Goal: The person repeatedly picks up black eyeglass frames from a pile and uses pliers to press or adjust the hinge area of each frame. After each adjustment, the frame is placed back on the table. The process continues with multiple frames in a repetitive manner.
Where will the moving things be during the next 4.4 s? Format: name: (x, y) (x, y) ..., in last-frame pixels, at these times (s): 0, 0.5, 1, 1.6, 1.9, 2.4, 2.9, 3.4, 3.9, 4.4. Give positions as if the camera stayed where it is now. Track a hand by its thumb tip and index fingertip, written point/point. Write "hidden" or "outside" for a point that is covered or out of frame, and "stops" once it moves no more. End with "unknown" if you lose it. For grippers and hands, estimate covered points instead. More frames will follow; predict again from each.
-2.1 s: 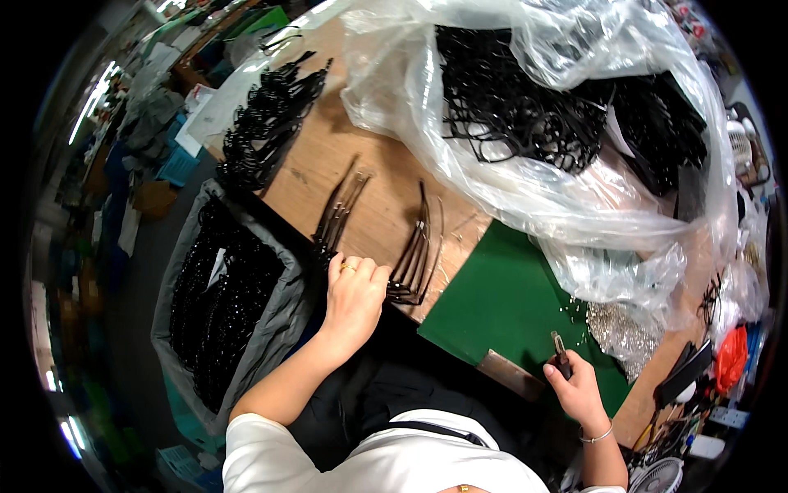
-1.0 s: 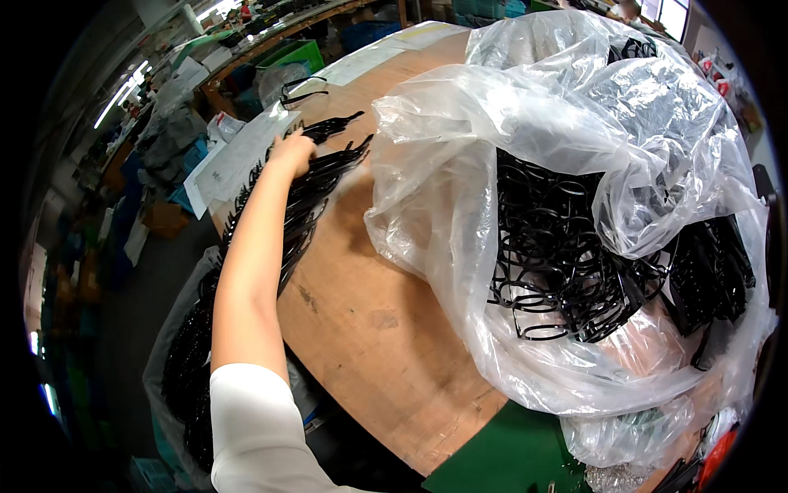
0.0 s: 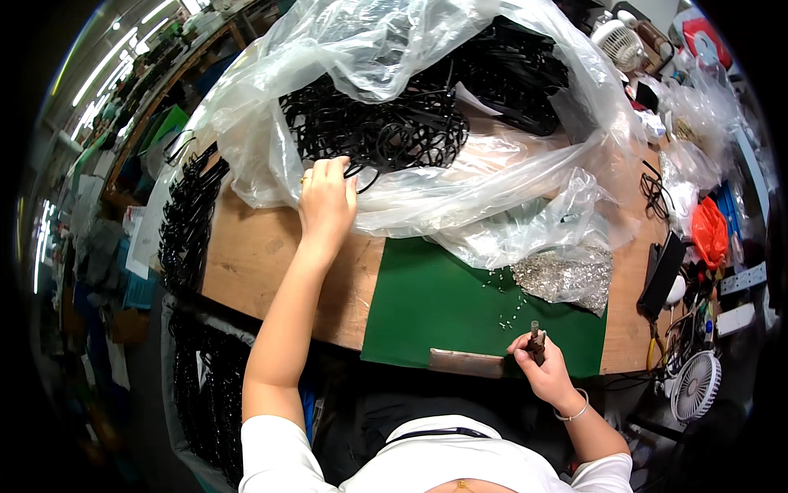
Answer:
dark-handled pliers: (536, 344) (501, 354) (515, 313) (531, 340) (529, 333) (521, 330) (517, 358) (487, 381) (509, 349) (503, 327)
black eyeglass frame: (367, 163) (429, 262) (418, 289) (466, 294) (466, 295) (473, 296) (465, 295) (480, 304) (471, 297) (455, 340)
left hand: (352, 184)/(348, 169) (349, 254)/(373, 267) (433, 355)/(391, 307) (485, 367)/(449, 306) (489, 363)/(457, 310) (487, 364)/(459, 306) (475, 381)/(442, 300) (475, 379)/(452, 303) (477, 365)/(452, 297) (456, 390)/(439, 332)
right hand: (515, 351)/(516, 349) (517, 366)/(518, 333) (519, 327)/(523, 319) (502, 352)/(506, 349) (497, 349)/(499, 347) (493, 353)/(492, 351) (503, 377)/(502, 373) (485, 398)/(501, 395) (502, 367)/(512, 358) (514, 337)/(515, 326)

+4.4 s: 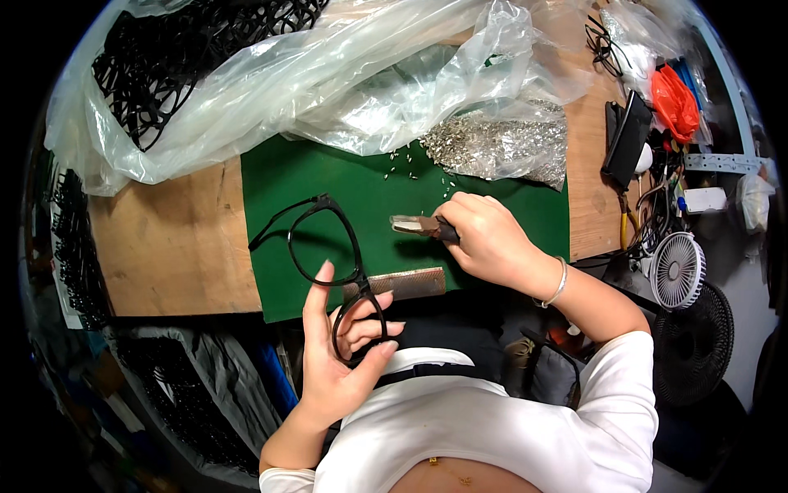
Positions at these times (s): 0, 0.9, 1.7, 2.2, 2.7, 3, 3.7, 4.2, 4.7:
dark-handled pliers: (431, 227) (453, 225) (445, 239) (442, 315) (418, 312) (424, 283) (431, 237) (444, 256) (443, 217)
black eyeglass frame: (358, 281) (403, 294) (398, 333) (377, 357) (383, 353) (375, 351) (222, 265) stops
black eyeglass frame: hidden hidden hidden hidden hidden hidden hidden (183, 94) (347, 242)
left hand: (387, 341)/(336, 270) (425, 323)/(403, 271) (420, 351)/(404, 290) (392, 377)/(396, 323) (393, 370)/(392, 323) (385, 364)/(385, 311) (179, 144)/(169, 129) (116, 108)/(139, 112) (376, 352)/(290, 266)
right hand: (450, 237)/(448, 223) (416, 262)/(417, 264) (409, 287)/(409, 275) (437, 344)/(441, 323) (418, 333)/(441, 310) (429, 310)/(438, 286) (426, 264)/(434, 246) (452, 272)/(446, 241) (459, 238)/(463, 227)

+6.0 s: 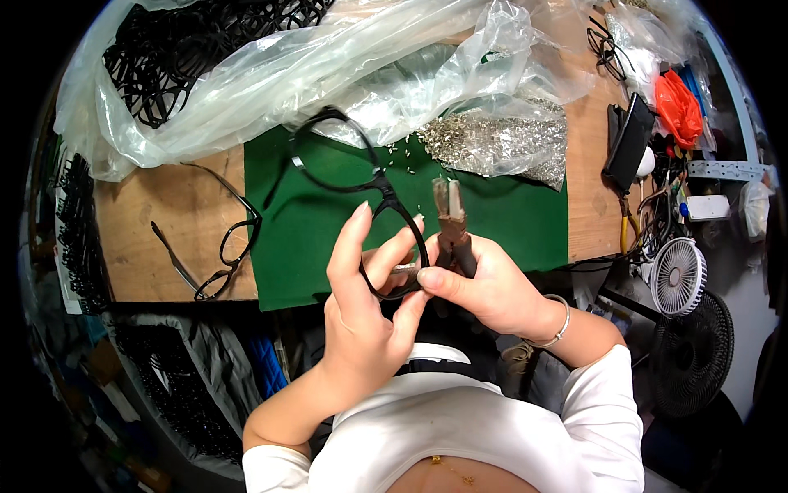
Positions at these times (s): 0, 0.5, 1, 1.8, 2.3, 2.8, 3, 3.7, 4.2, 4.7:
dark-handled pliers: (452, 229) (454, 254) (420, 318) (409, 223) (461, 230) (444, 216) (435, 220) (427, 298) (434, 251) (430, 234)
black eyeglass frame: (379, 189) (359, 203) (359, 213) (355, 260) (381, 292) (402, 296) (393, 321) (384, 340) (386, 331) (217, 244)
left hand: (420, 290)/(362, 209) (408, 330)/(323, 217) (394, 331)/(322, 225) (387, 347)/(336, 268) (398, 314)/(387, 285) (414, 324)/(402, 267) (407, 340)/(395, 273) (392, 355)/(396, 304) (394, 345)/(394, 292) (229, 236)/(215, 215)
right hand: (425, 274)/(428, 278) (432, 316)/(423, 294) (421, 346)/(447, 323) (435, 231)/(432, 220) (431, 257)/(439, 248) (408, 259)/(416, 265) (406, 272)/(410, 271) (425, 324)/(439, 306) (433, 283)/(445, 266) (420, 267)/(436, 254)

